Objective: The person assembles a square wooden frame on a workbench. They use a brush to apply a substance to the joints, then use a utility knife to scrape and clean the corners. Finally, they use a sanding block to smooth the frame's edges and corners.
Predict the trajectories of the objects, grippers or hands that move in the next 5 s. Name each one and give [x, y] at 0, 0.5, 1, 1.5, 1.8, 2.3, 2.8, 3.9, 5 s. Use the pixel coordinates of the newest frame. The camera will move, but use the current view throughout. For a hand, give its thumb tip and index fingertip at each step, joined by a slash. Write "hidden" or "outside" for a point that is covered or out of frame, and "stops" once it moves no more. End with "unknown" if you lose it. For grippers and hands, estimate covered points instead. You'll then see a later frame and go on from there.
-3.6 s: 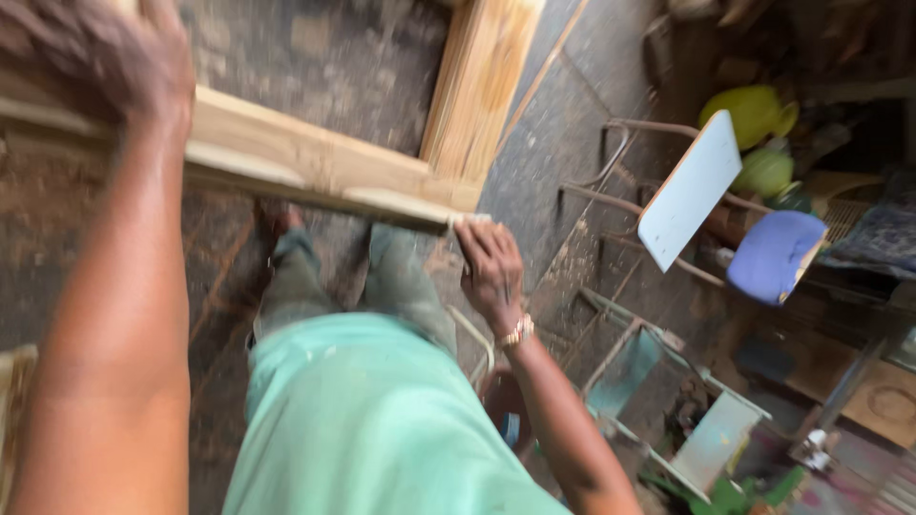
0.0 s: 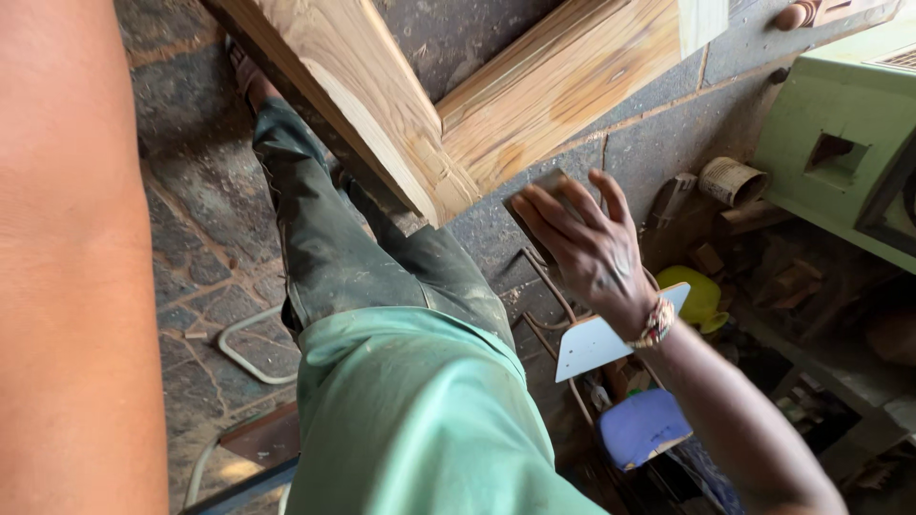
sanding block: [541, 212] [489, 268] [463, 268] [348, 205] [347, 95] [360, 136] [313, 67] [299, 98] [262, 75]
right hand: [534, 235]/[512, 200] [496, 291]/[481, 250] [454, 273]/[462, 233] [336, 214]/[372, 182] [311, 123]/[329, 60] [350, 111]/[344, 104] [302, 74]/[315, 59] [295, 107]/[306, 51] [245, 97]/[266, 45]

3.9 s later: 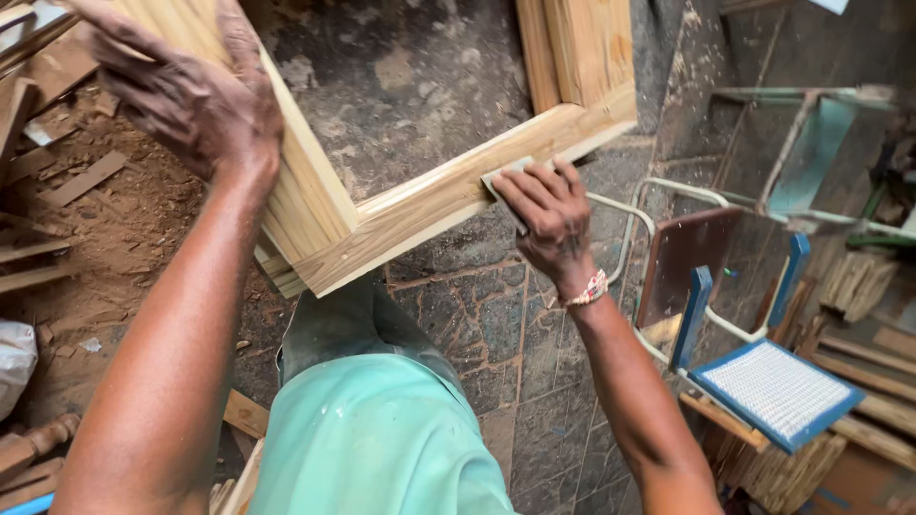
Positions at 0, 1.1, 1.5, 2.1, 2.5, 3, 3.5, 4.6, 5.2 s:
sanding block: [512, 190] [498, 204] [539, 201] [528, 240] [457, 265] [353, 251] [358, 247] [314, 74] outside
left hand: [231, 45]/[98, 28] [210, 40]/[78, 25] [212, 34]/[69, 13] [216, 24]/[78, 14] [236, 20]/[105, 16] [249, 36]/[129, 28] unknown
right hand: [514, 194]/[492, 176] [504, 217]/[486, 196] [551, 194]/[522, 179] [530, 240]/[512, 222] [455, 276]/[451, 246] [361, 293]/[334, 261] [368, 295]/[336, 252] [327, 106]/[309, 45] outside

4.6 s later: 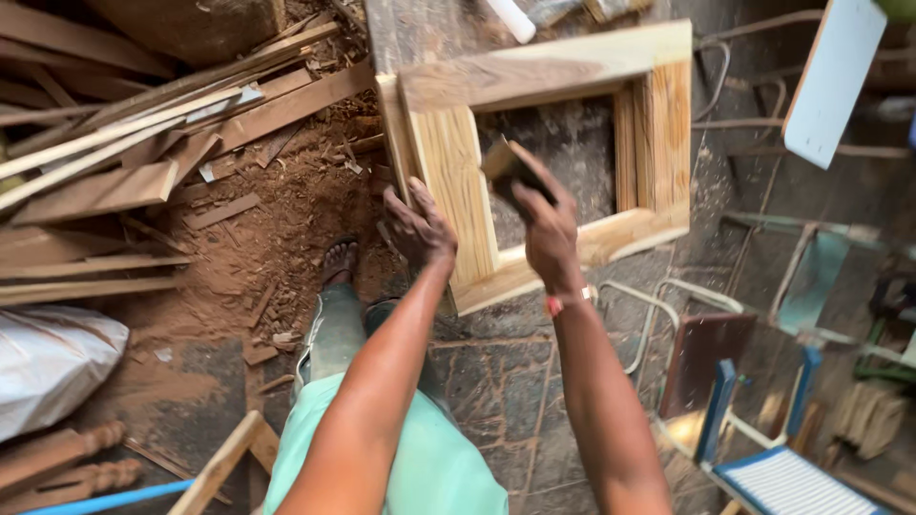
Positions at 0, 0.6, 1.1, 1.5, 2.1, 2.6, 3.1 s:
sanding block: [514, 172] [507, 121] [477, 76] [472, 116] [461, 112] [452, 124] [487, 135]
right hand: [518, 190]/[514, 156] [506, 108]/[486, 79] [477, 104]/[448, 77] [494, 96]/[467, 82] [458, 117]/[436, 102] [460, 125]/[446, 112] [479, 142]/[457, 139]

